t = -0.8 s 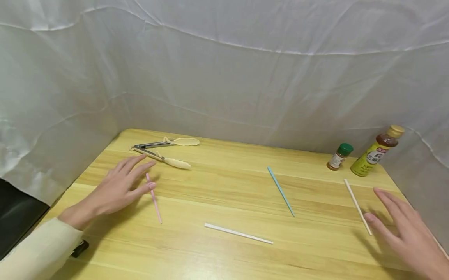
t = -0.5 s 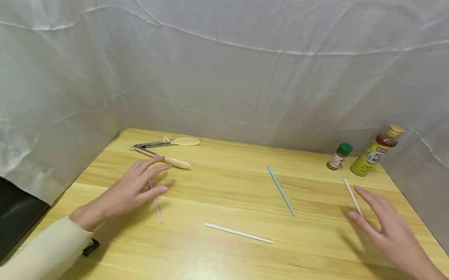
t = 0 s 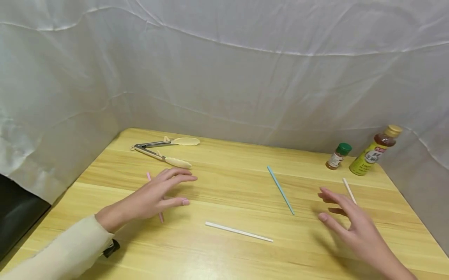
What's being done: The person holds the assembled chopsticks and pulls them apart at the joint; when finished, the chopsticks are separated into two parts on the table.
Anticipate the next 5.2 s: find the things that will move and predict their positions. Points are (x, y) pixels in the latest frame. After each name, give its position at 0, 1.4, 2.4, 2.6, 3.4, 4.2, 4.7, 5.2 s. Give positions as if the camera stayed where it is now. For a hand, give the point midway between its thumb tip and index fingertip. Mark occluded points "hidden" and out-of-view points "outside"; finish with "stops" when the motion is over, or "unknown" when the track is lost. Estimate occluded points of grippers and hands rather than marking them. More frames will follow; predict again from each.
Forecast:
white chopstick thick half: (222, 227) (223, 228) (227, 227) (229, 228) (237, 225) (242, 227) (246, 228) (201, 194)
white chopstick tip half: (256, 236) (256, 236) (260, 233) (264, 232) (270, 231) (274, 232) (276, 234) (321, 226)
left hand: (194, 189) (229, 230) (231, 228) (235, 229) (248, 230) (248, 230) (251, 232) (214, 199)
right hand: (320, 201) (255, 235) (257, 233) (255, 233) (261, 231) (264, 232) (268, 235) (313, 226)

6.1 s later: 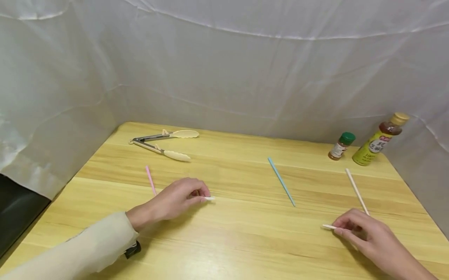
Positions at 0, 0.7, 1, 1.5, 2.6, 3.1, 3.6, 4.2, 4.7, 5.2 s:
blue chopstick thick half: (275, 170) (275, 170) (275, 170) (275, 170) (269, 173) (258, 176) (234, 197) (232, 208) (237, 212) (224, 199)
blue chopstick tip half: (288, 194) (288, 194) (288, 194) (288, 194) (291, 188) (286, 187) (267, 202) (264, 212) (269, 216) (289, 206)
left hand: (208, 200) (207, 204) (207, 204) (207, 204) (207, 204) (209, 206) (227, 203) (242, 213) (246, 216) (232, 204)
right hand: (335, 230) (332, 231) (331, 229) (313, 200) (295, 190) (292, 188) (275, 203) (263, 213) (262, 217) (287, 208)

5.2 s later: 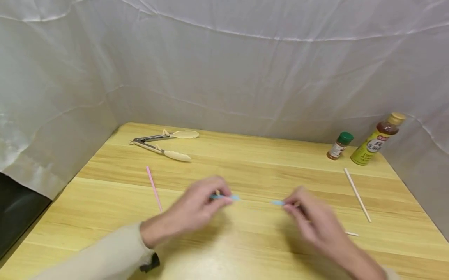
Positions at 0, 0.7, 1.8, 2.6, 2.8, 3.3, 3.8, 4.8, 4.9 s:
blue chopstick thick half: (224, 198) (201, 185) (203, 193) (204, 193) (204, 193) (204, 193) (195, 194) stops
blue chopstick tip half: (289, 205) (333, 212) (335, 219) stops
white chopstick thick half: (351, 181) (351, 181) (351, 181) (351, 180) (349, 180) (338, 174) (299, 173) (235, 205) (237, 207)
white chopstick tip half: (364, 208) hidden hidden (365, 209) (365, 207) (359, 192) (327, 188) (269, 209) (269, 210)
left hand: (232, 202) (207, 188) (208, 196) (208, 196) (208, 196) (208, 196) (214, 191) (246, 209) (247, 209)
right hand: (287, 207) (329, 211) (335, 214) (362, 197) (363, 198) (362, 191) (328, 188) (264, 210) (262, 211)

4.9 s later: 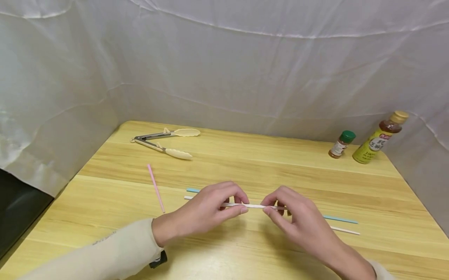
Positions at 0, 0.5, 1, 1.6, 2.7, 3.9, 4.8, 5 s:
white chopstick thick half: (239, 205) (239, 208) (225, 194) (198, 186) (202, 208) (198, 208) stops
white chopstick tip half: (271, 208) (272, 212) (288, 198) (347, 217) (340, 239) (335, 238) (349, 243) (349, 243)
pink chopstick thick half: (152, 176) (152, 176) (152, 176) (152, 176) (152, 176) (153, 177) (148, 175) (167, 175)
pink chopstick tip half: (161, 201) (161, 201) (161, 201) (161, 201) (161, 201) (161, 200) (173, 188) (196, 185)
left hand: (248, 207) (246, 212) (229, 196) (204, 188) (208, 211) (154, 179) (153, 178) (171, 177)
right hand: (264, 209) (260, 213) (286, 202) (339, 216) (335, 242) (334, 241) (330, 230) (326, 215)

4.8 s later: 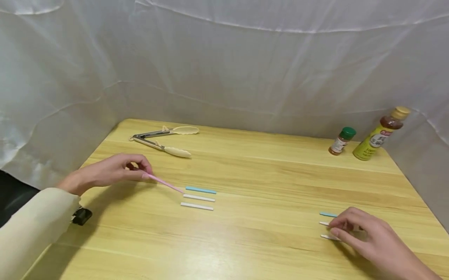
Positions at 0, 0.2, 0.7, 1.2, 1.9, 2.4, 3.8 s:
pink chopstick thick half: (146, 174) (165, 173) (222, 190) (234, 198) (241, 202) (228, 192) hidden
pink chopstick tip half: (171, 187) (194, 184) (257, 203) (269, 204) (272, 208) (288, 200) hidden
left hand: (151, 176) (170, 176) (224, 191) (243, 199) (248, 205) (227, 190) unknown
right hand: (330, 228) (326, 213) (278, 200) (260, 205) (261, 207) (292, 197) unknown

